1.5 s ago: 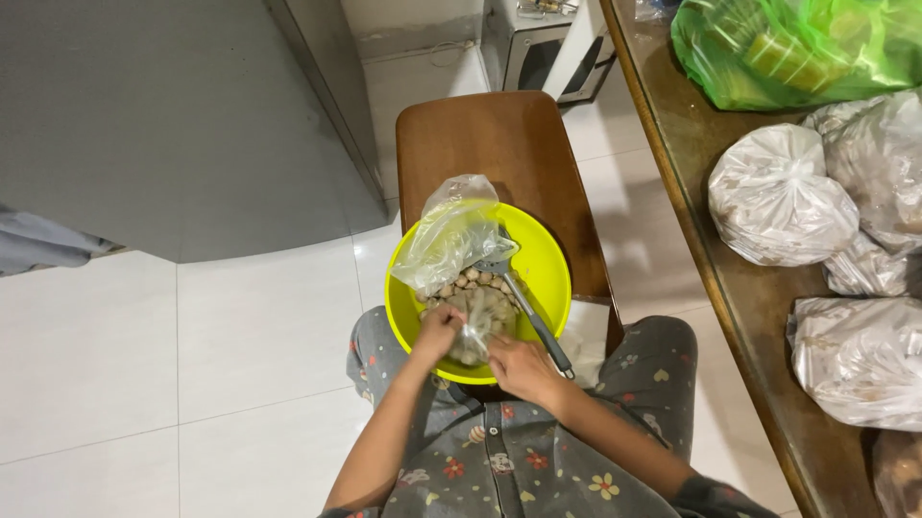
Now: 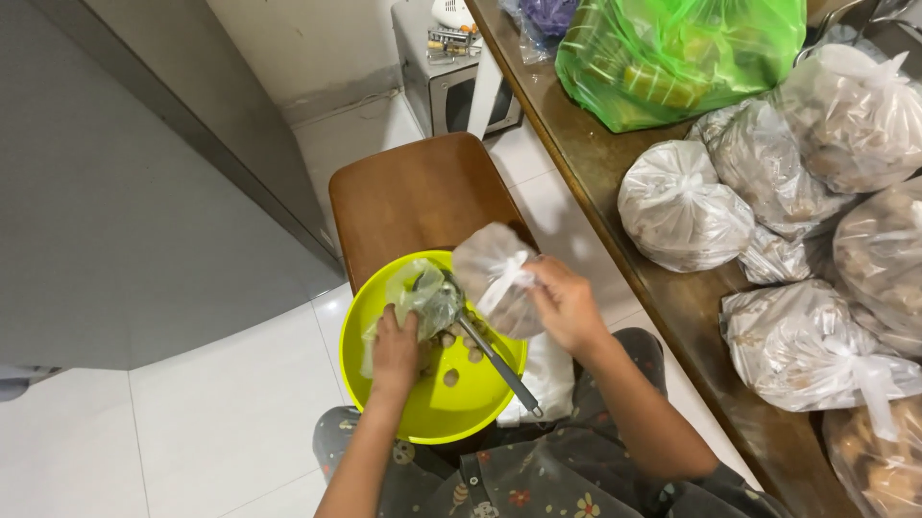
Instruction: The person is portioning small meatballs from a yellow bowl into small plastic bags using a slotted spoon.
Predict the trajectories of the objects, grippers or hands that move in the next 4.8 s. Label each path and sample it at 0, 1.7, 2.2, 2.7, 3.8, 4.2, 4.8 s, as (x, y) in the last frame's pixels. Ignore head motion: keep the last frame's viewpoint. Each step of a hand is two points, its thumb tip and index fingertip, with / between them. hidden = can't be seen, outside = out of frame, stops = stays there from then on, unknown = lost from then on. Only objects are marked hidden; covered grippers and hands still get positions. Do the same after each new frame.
clear plastic bag of meatballs: (498, 281) outside outside hidden hidden hidden hidden
flat pack of white plastic bags: (545, 381) (545, 381) (545, 381) (545, 381) (244, 435) (221, 398) (403, 342)
crumpled clear plastic bag: (411, 305) (418, 239) stops
right hand: (524, 283)/(516, 274) outside outside unknown

